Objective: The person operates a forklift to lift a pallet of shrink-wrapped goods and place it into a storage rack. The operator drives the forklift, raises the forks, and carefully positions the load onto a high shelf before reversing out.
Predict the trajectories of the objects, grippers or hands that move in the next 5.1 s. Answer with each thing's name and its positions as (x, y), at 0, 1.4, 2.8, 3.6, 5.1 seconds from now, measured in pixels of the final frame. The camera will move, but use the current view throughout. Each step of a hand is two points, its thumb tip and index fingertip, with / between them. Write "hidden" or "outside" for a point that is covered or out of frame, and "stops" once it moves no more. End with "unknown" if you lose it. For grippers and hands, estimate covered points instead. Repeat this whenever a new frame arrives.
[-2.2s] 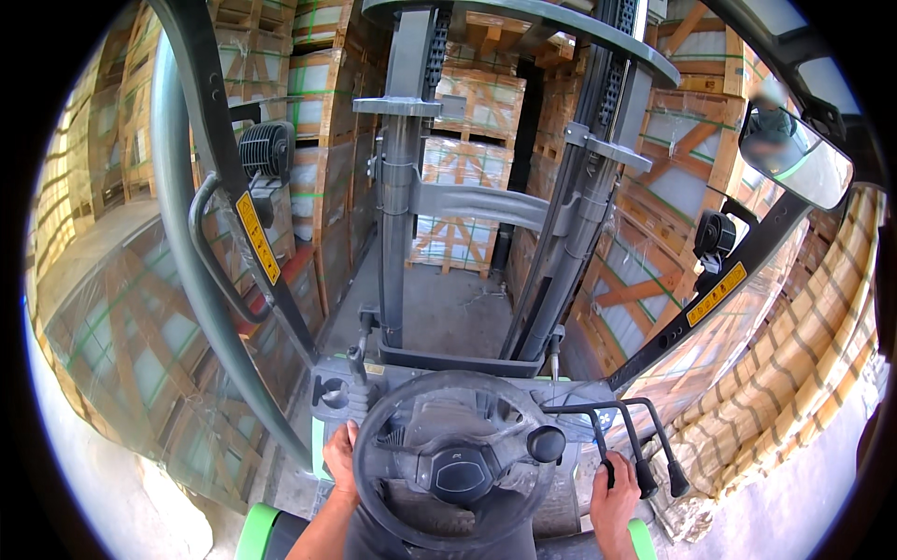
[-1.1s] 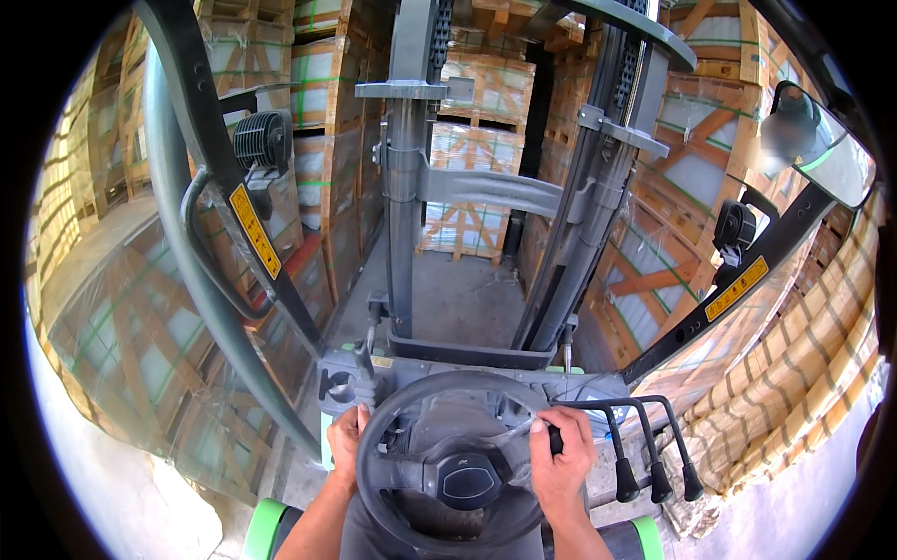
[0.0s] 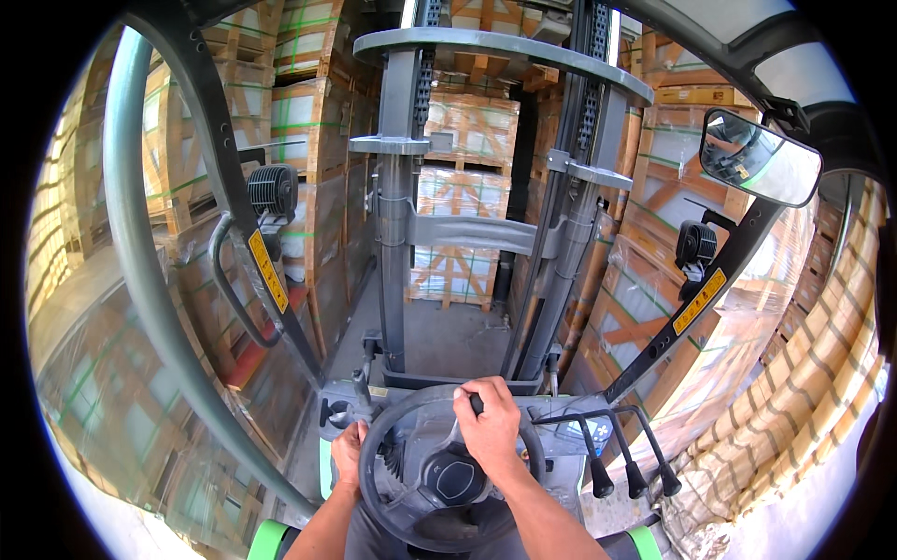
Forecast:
black steering wheel with knob: (451, 472) (529, 473) (529, 473) (537, 475) (517, 472)
black hydraulic control lever: (601, 480) (643, 428) (652, 447) hidden (637, 448)
left hand: (363, 422)/(361, 439) (408, 442)/(408, 460) (431, 447)/(432, 463) (441, 444)/(441, 453) (421, 442)/(422, 454)
right hand: (462, 391)/(470, 388) (634, 413)/(631, 410) (652, 440)/(656, 430) (562, 423)/(569, 396) (504, 423)/(513, 402)

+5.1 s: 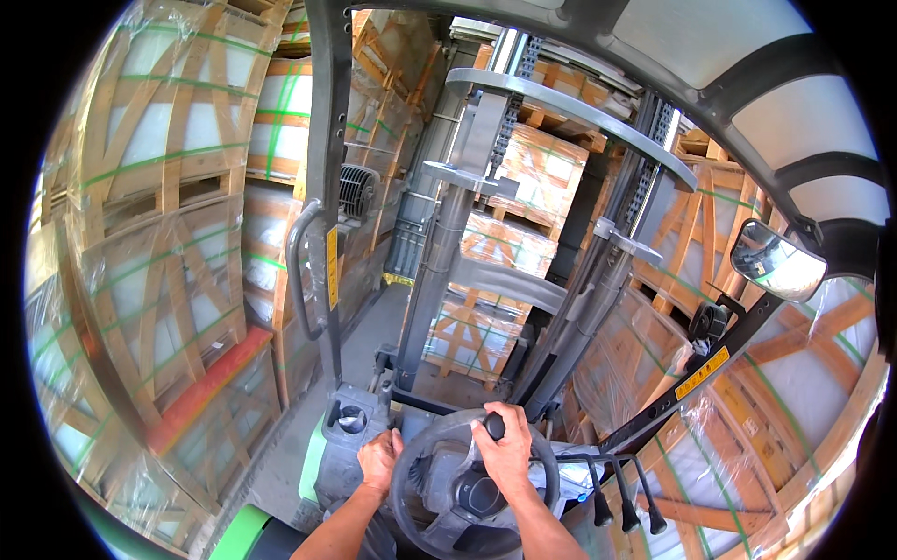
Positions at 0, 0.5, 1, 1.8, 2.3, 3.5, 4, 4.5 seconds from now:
right hand: (475, 425)/(490, 407) (600, 489)/(612, 476) (616, 508)/(625, 497) (497, 442)/(519, 412) (658, 516)/(665, 508) (609, 514)/(617, 500) (603, 526)/(612, 513) (613, 513)/(621, 499)

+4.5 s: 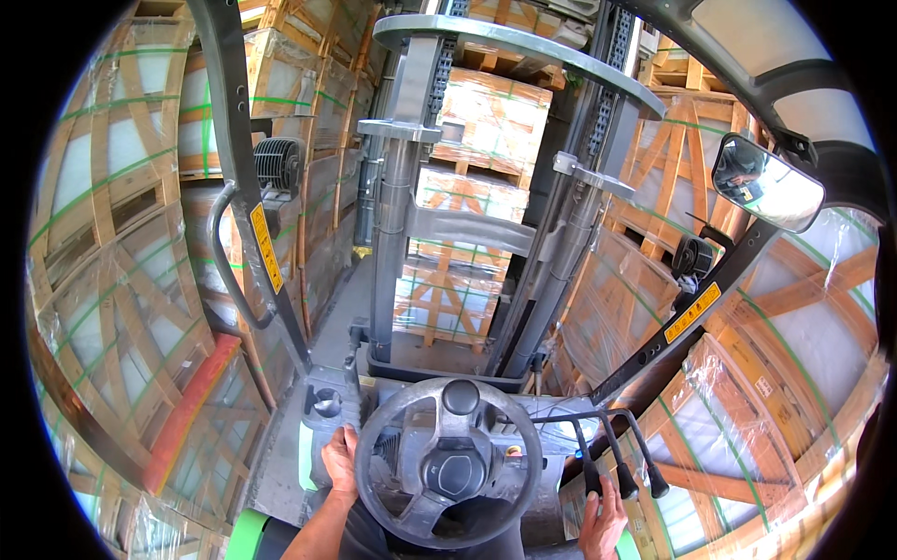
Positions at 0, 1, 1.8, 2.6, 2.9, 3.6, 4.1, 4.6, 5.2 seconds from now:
black hydraulic control lever: (657, 483) (658, 484) (669, 423) (672, 425) (670, 428) (672, 422) (660, 477) (650, 460) (657, 459)
left hand: (349, 426)/(351, 443) (345, 425)/(347, 444) (347, 426)/(352, 444) (349, 426)/(354, 444) (348, 425)/(354, 444) (350, 426)/(354, 443) (352, 426)/(356, 442) (368, 426)/(372, 441) (370, 425)/(372, 439)
right hand: (598, 494)/(607, 477) (660, 477)/(662, 474) (670, 418)/(671, 422) (671, 419)/(672, 422) (670, 422)/(671, 426) (671, 415)/(672, 420) (659, 471)/(662, 470) (628, 461)/(634, 454) (635, 459)/(639, 456)

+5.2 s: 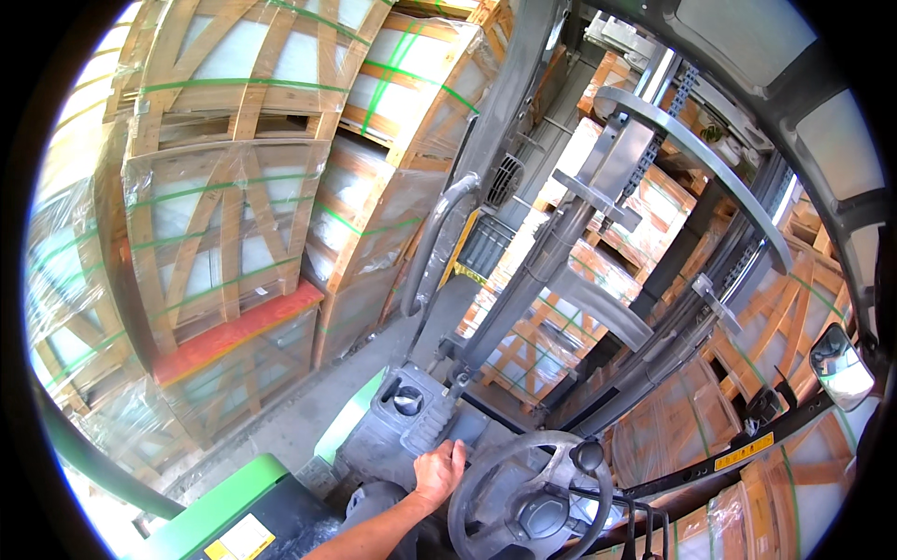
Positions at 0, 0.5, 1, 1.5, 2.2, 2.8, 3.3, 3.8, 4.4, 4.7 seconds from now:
black hydraulic control lever: (629, 552) (629, 552) (629, 552) (629, 552) (629, 552) (629, 552) (629, 552) (630, 549) (647, 518) (647, 519)
left hand: (462, 445)/(453, 458) (465, 448)/(458, 459) (460, 448)/(451, 464) (459, 447)/(450, 463) (464, 448)/(454, 461) (464, 450)/(456, 463) (454, 446)/(446, 461) (448, 445)/(440, 460) stops
right hand: (651, 559)/(652, 559) outside/(663, 559) outside outside outside outside outside/(651, 556) (634, 548)/(637, 542) (652, 524)/(650, 519) (651, 525)/(648, 520)

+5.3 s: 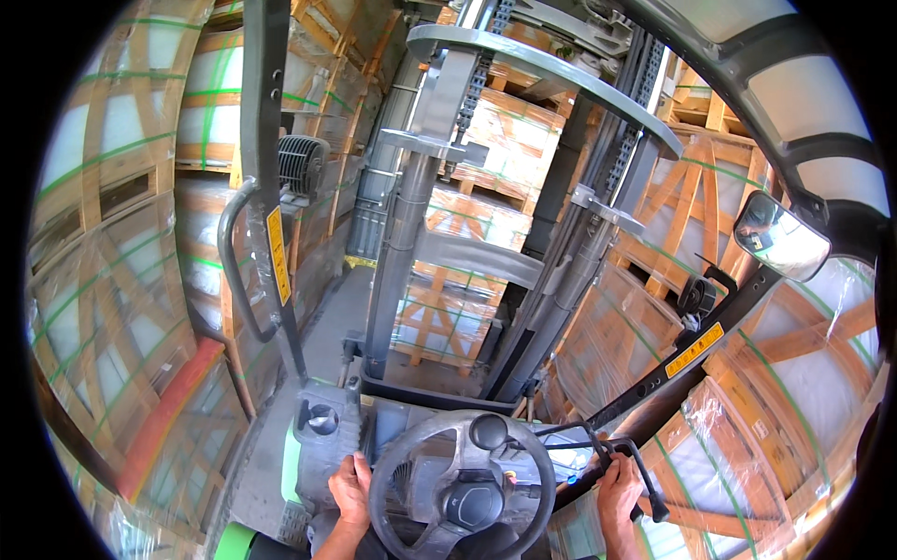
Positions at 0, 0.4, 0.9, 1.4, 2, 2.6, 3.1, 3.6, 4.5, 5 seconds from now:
black hydraulic control lever: (608, 463) (612, 482) hidden hidden hidden (600, 509) (591, 519) (593, 514) (599, 505) (599, 505)
black hydraulic control lever: (659, 508) (659, 508) (659, 508) (659, 508) (659, 508) (659, 508) (659, 508) (659, 508) (653, 507) (632, 542)
left hand: (358, 455)/(359, 473) (370, 461)/(370, 470) outside outside outside (273, 555)/(256, 548) (358, 457)/(359, 467) (355, 455)/(356, 467) stops
right hand: (617, 463)/(613, 458) (617, 473)/(619, 470) (624, 484)/(629, 481) (661, 493)/(680, 479) (660, 490)/(662, 495) (602, 509)/(599, 505) (594, 521)/(595, 514) (594, 515)/(600, 505) (656, 498)/(651, 500) (635, 541)/(632, 538)

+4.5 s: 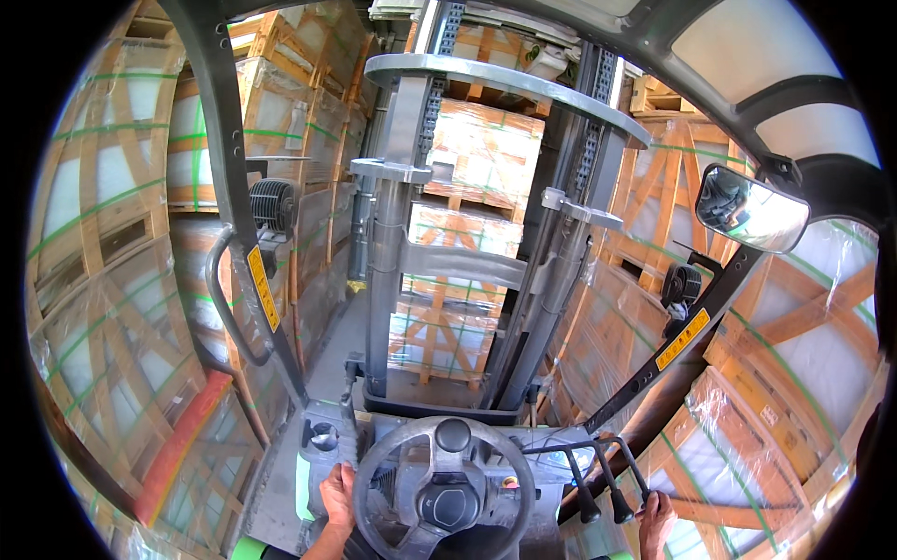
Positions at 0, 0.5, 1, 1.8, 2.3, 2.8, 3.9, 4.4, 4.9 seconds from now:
black hydraulic control lever: (589, 507) (589, 507) (589, 507) (589, 507) (590, 502) (591, 497) (592, 464) (589, 500) hidden
black hydraulic control lever: (653, 504) (635, 541) (646, 520) (645, 503) (645, 503) (645, 503) (645, 503) (645, 503) hidden
left hand: (346, 465)/(349, 480) (346, 466)/(348, 482) (348, 463)/(350, 479) (352, 465)/(355, 480) (365, 464)/(366, 478) (358, 465)/(360, 479) (349, 466)/(352, 482) (348, 466)/(356, 475) outside
right hand: (655, 495)/(650, 497) (637, 540)/(635, 537) (649, 515)/(647, 513) (610, 508)/(618, 494) (595, 507)/(606, 493) (587, 500)/(597, 489) (593, 469)/(601, 460) (585, 498)/(597, 489) (613, 495)/(615, 492)

